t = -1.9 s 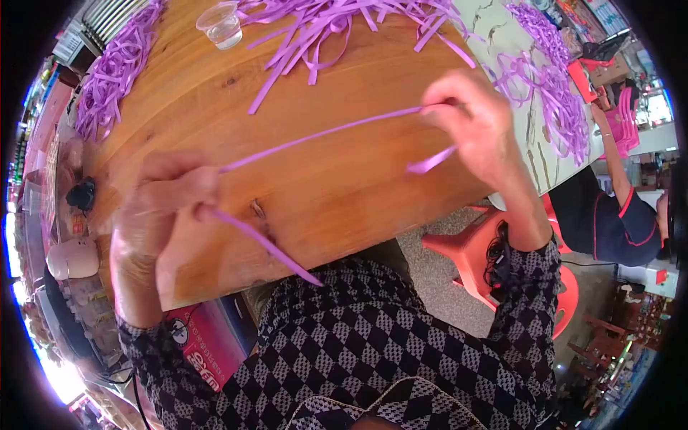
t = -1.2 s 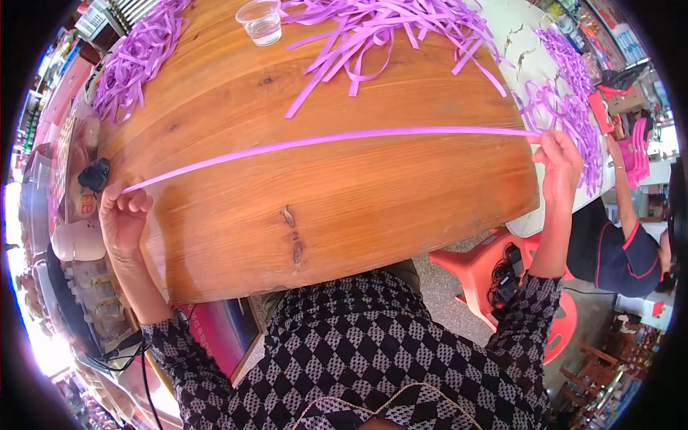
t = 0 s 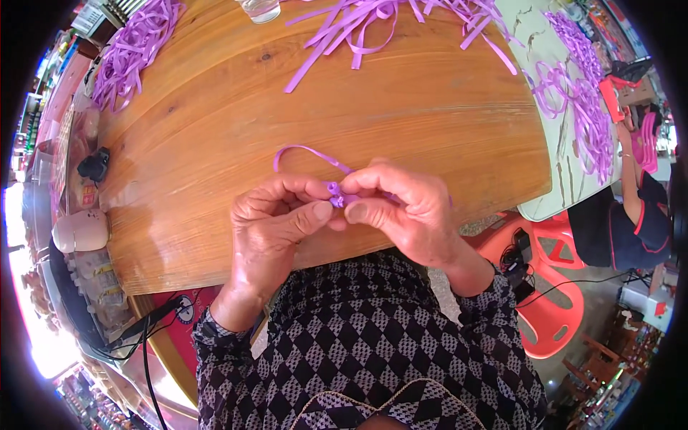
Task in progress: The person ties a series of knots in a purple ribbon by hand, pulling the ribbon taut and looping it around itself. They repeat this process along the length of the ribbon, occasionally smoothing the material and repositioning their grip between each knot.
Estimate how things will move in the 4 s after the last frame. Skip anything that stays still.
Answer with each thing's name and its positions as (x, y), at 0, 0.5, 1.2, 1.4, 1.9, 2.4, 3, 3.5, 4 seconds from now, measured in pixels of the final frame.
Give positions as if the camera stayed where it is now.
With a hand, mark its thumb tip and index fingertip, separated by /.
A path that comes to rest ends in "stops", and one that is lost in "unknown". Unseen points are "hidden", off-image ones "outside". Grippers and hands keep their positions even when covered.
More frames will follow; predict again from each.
purple ribbon with clasp: (306, 149) (305, 146) (292, 161) (294, 134) (359, 236) (348, 231) (341, 225) (355, 266) (355, 267)
left hand: (326, 206)/(326, 192) (342, 216)/(341, 210) (318, 222)/(311, 210) (328, 204)/(313, 192) (337, 211)/(342, 202) (326, 203)/(339, 195) (328, 206)/(335, 199) (322, 207)/(336, 205) (329, 212)/(339, 206)
right hand: (343, 212)/(343, 194) (351, 211)/(349, 198) (353, 199)/(349, 177) (339, 209)/(339, 187) (345, 211)/(352, 196) (344, 205)/(354, 197) (346, 201)/(350, 197) (353, 203)/(357, 193) (359, 202)/(355, 196)

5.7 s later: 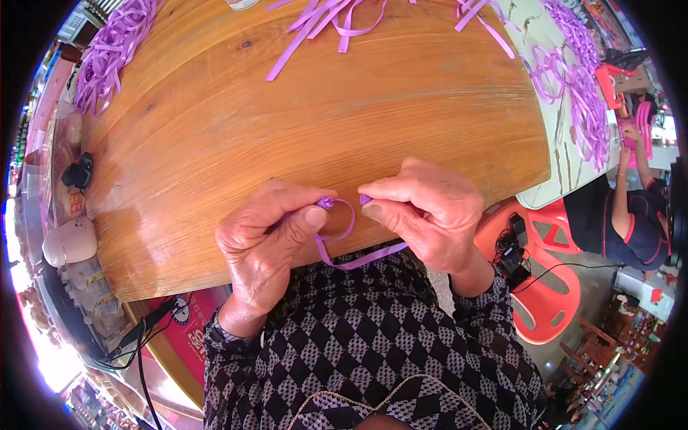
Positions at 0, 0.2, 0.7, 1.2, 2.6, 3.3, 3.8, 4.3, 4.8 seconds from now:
purple ribbon with clasp: (349, 264) (351, 265) (351, 262) (355, 263) (364, 253) (378, 244) (603, 119) hidden hidden
purple ribbon with clasp: (495, 35) (495, 35) (495, 35) (495, 35) (495, 35) (495, 35) (495, 35) (461, 3) (403, 81)
left hand: (326, 211)/(328, 196) (341, 224)/(337, 204) (344, 230)/(342, 209) (339, 227)/(341, 211) (348, 230)/(348, 211) (350, 198)/(345, 157) (342, 197)/(316, 142) (338, 199)/(323, 157) (375, 217)/(369, 178)
right hand: (364, 207)/(368, 188) (367, 212)/(365, 199) (361, 220)/(366, 206) (362, 222)/(366, 215) (371, 216)/(372, 214) (427, 165)/(424, 157) (627, 87)/(627, 70) (495, 56)/(492, 57) (408, 170)/(415, 158)

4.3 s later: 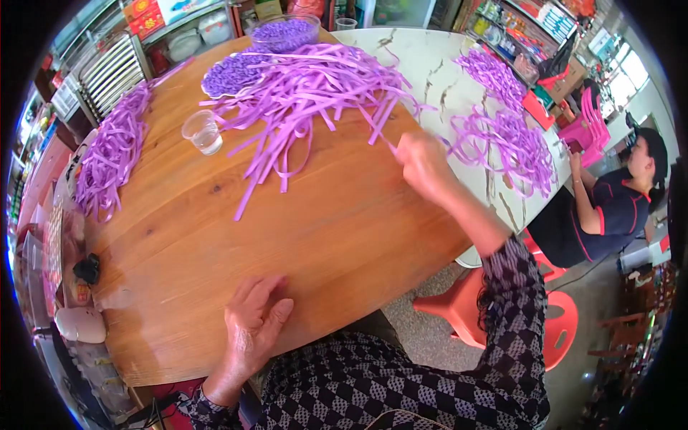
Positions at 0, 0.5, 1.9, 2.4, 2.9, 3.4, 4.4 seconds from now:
purple ribbon with clasp: (368, 118) (305, 227) (295, 258) (293, 259) (295, 260) (297, 257) (287, 265)
left hand: (293, 305)/(279, 277) (312, 313)/(309, 287) (299, 315)/(287, 303) (291, 314)/(289, 312) (288, 304)/(297, 305) (300, 311)/(303, 301) (294, 325)/(290, 299)
right hand: (407, 153)/(404, 154) (330, 278)/(329, 271) (301, 303)/(299, 289) (303, 310)/(302, 294) (308, 312)/(306, 301) (320, 301)/(318, 302) (321, 307)/(322, 311)

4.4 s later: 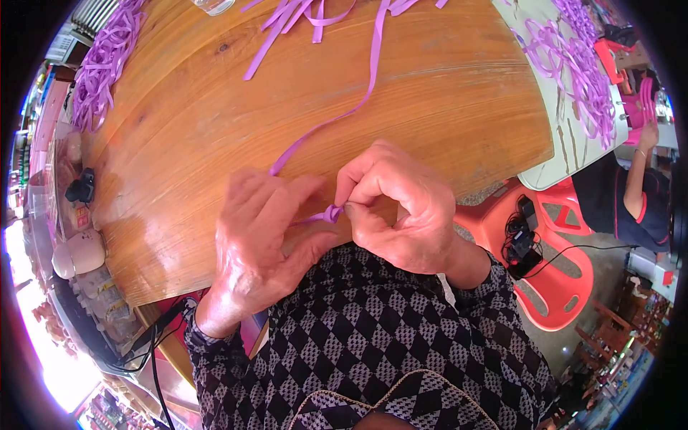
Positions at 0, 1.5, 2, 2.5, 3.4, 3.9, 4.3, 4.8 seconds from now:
purple ribbon with clasp: (317, 129) (313, 125) (308, 127) (305, 132) (300, 128) (297, 135) (297, 141) (302, 136)
left hand: (317, 223)/(315, 184) (331, 202)/(333, 198) (333, 193)/(336, 194) (338, 192)/(341, 198) (337, 206)/(339, 198) (344, 209)/(347, 207) (340, 206)/(344, 204) (345, 214)/(344, 217)
right hand: (359, 199)/(362, 205) (365, 198)/(364, 193) (353, 213)/(353, 175) (351, 206)/(347, 183) (371, 205)/(370, 181) (364, 205)/(375, 194) (362, 207)/(365, 172) (365, 214)/(366, 204)

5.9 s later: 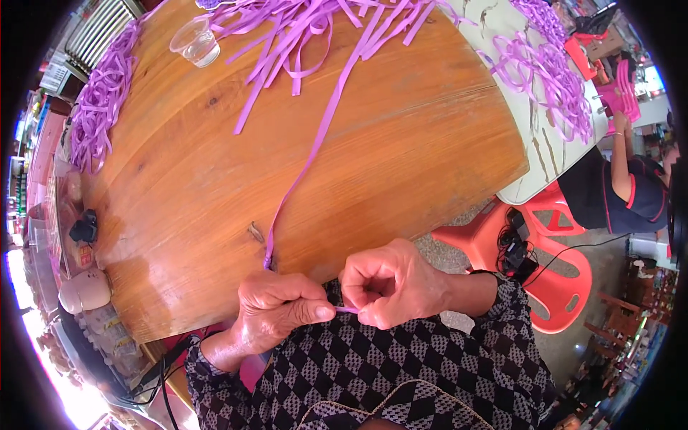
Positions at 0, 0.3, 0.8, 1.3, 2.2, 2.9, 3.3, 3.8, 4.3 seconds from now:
purple ribbon with clasp: (292, 190) (296, 180) (210, 217) (197, 242) (220, 268) (217, 269) (214, 276) (212, 277) (224, 273)
left hand: (333, 311)/(324, 308) (314, 311)/(306, 308) (60, 233)/(73, 236) (290, 240)/(254, 170) (341, 262)/(339, 244) (326, 262)/(309, 216) (312, 259)/(303, 233) (297, 246)/(297, 251) (301, 278)/(313, 275)
right hand: (361, 319)/(365, 306) (352, 316)/(352, 297) (337, 187)/(331, 178) (335, 226)/(340, 219) (344, 229)/(340, 223) (323, 246)/(319, 236) (322, 235)/(312, 222) (318, 261)/(317, 212) (329, 270)/(314, 240)

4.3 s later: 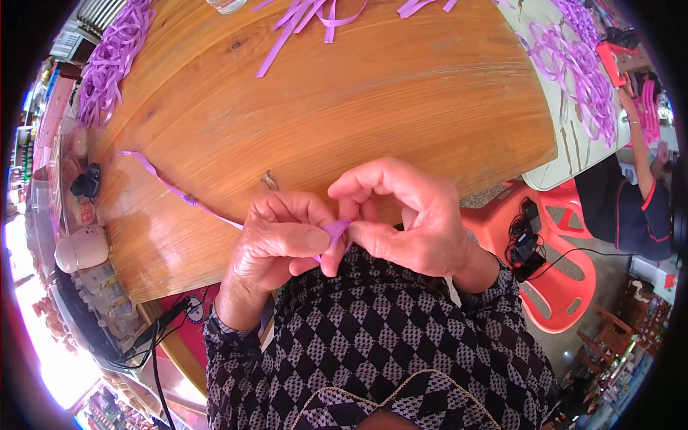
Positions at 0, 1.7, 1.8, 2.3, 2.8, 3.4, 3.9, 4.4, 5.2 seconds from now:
purple ribbon with clasp: (232, 224) (266, 213) (273, 208) (281, 227) (238, 227) (237, 230) (244, 231) (247, 231) (244, 237)
left hand: (320, 235)/(333, 233) (273, 210)/(271, 179) (276, 208)/(274, 173) (334, 210)/(328, 143) (362, 216)/(363, 187) (370, 214)/(370, 195) (370, 214)/(368, 203) (368, 226)/(369, 220) (372, 220)/(367, 197)
right hand: (353, 229)/(339, 194) (365, 210)/(369, 208) (364, 208)/(368, 207) (379, 211)/(380, 203) (393, 198)/(395, 188) (384, 206)/(390, 194) (387, 213)/(393, 195) (373, 254)/(362, 207) (376, 214)/(383, 205)

